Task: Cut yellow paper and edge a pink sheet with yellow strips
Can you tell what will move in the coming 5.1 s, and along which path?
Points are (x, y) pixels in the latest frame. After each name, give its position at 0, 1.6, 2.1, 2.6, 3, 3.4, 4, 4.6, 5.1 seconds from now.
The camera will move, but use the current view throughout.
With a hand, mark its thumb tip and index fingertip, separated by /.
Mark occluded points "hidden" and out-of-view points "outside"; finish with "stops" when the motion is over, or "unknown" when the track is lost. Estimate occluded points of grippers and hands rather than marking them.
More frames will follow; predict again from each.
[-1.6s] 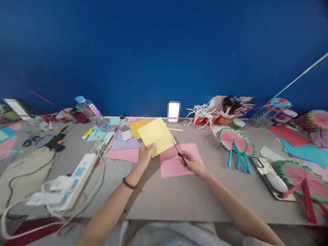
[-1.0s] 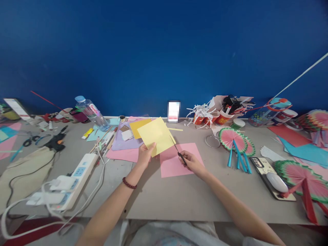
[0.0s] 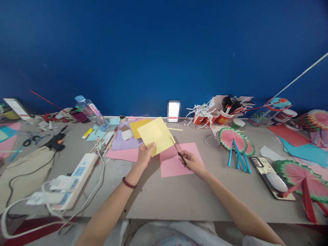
pale yellow paper sheet: (157, 137) (158, 137) (161, 140) stops
left hand: (156, 143)/(155, 142) (157, 144)/(158, 143) (160, 146)/(161, 144) (162, 147)/(163, 145) stops

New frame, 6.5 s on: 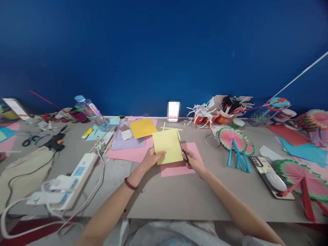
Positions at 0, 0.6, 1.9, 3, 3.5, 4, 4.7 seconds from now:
pale yellow paper sheet: (168, 146) (168, 146) (169, 148) (169, 148) (145, 133) (149, 135) (155, 141)
left hand: (167, 152)/(167, 151) (167, 152)/(167, 151) (168, 154)/(168, 151) (168, 155)/(168, 151) (146, 140)/(146, 137) (152, 141)/(151, 142) (155, 147)/(153, 139)
right hand: (181, 152)/(182, 156) (181, 152)/(182, 156) (181, 152)/(184, 156) (182, 151)/(184, 155) (184, 150)/(184, 154) (183, 150)/(183, 154) (186, 154)/(190, 158)

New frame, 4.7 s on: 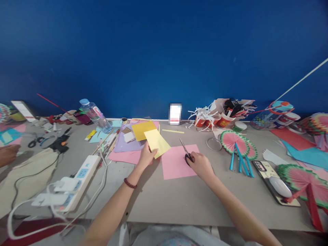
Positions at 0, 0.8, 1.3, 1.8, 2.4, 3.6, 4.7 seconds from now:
pale yellow paper sheet: (157, 143) (171, 149) (153, 151) (139, 152) (143, 146) (135, 141) (135, 141)
pale yellow paper strip: (159, 128) hidden hidden hidden hidden hidden (171, 129)
left hand: (157, 149)/(155, 141) (164, 153)/(165, 152) (140, 138)/(137, 132) (138, 136)/(137, 134) (137, 140)/(136, 136) (131, 120)/(131, 123) (162, 129)/(163, 131)
right hand: (187, 157)/(192, 161) (179, 147)/(178, 148) (164, 154)/(163, 154) (147, 149)/(150, 146) (153, 143)/(154, 142) (155, 157)/(151, 157) (180, 134)/(176, 133)

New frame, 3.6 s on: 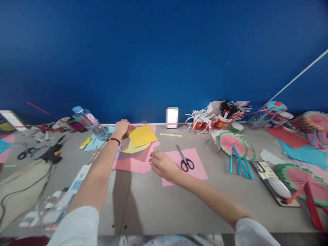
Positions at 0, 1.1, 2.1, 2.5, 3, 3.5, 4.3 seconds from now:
left hand: (127, 125)/(128, 128) (160, 133)/(161, 135) (160, 127)/(160, 130) (172, 131)/(172, 133) (173, 133)/(176, 127) (170, 138)/(172, 137) (168, 136)/(166, 130)
right hand: (153, 163)/(150, 164) (178, 138)/(174, 136) (177, 137)/(174, 137) (180, 134)/(176, 131) (179, 135)/(175, 131) stops

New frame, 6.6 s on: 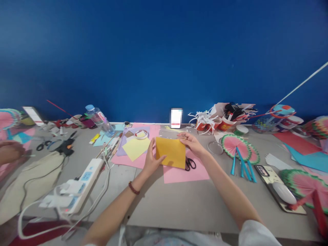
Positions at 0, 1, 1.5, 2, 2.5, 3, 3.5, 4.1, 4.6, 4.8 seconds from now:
clear packet of golden yellow paper: (171, 152) (173, 170) (172, 171) (170, 172) (156, 164) (147, 157) (139, 137) (133, 140) stops
golden yellow paper sheet: hidden hidden (174, 156) (178, 147) (197, 137) (190, 141) (184, 144) (179, 148) (166, 142) (163, 141)
left hand: (165, 154)/(154, 138) (168, 163)/(169, 151) (168, 162)/(168, 152) (166, 160)/(167, 150) (153, 152)/(154, 147) (141, 142)/(145, 139) (134, 125)/(136, 121) (167, 145)/(170, 141) (162, 146)/(162, 148) (159, 145)/(160, 147)
right hand: (180, 140)/(177, 136) (184, 163)/(181, 155) (176, 157)/(180, 156) (186, 140)/(185, 143) (204, 129)/(204, 128) (196, 137)/(195, 136) (190, 138)/(190, 138) (186, 137)/(186, 136) (179, 144)/(179, 142) (184, 148)/(186, 150)

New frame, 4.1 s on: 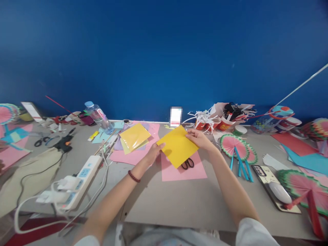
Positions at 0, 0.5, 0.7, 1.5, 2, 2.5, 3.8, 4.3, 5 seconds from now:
black-handled scissors: (187, 163) (187, 163) (187, 163) (185, 157) (185, 151) (183, 157) stops
golden yellow paper sheet: (177, 146) (165, 141) (162, 140) (160, 137) (156, 135) (158, 136) (161, 138) stops
left hand: (165, 143)/(169, 140) (161, 144)/(161, 146) (157, 143)/(159, 146) (154, 141)/(156, 140) (151, 139)/(152, 138) (152, 140)/(153, 139) (155, 142)/(156, 140) stops
right hand: (185, 135)/(185, 135) (178, 143)/(178, 141) (182, 147)/(184, 149) (188, 162)/(191, 163) (186, 155)/(185, 155) (181, 162)/(182, 159) (184, 160)/(182, 158) stops

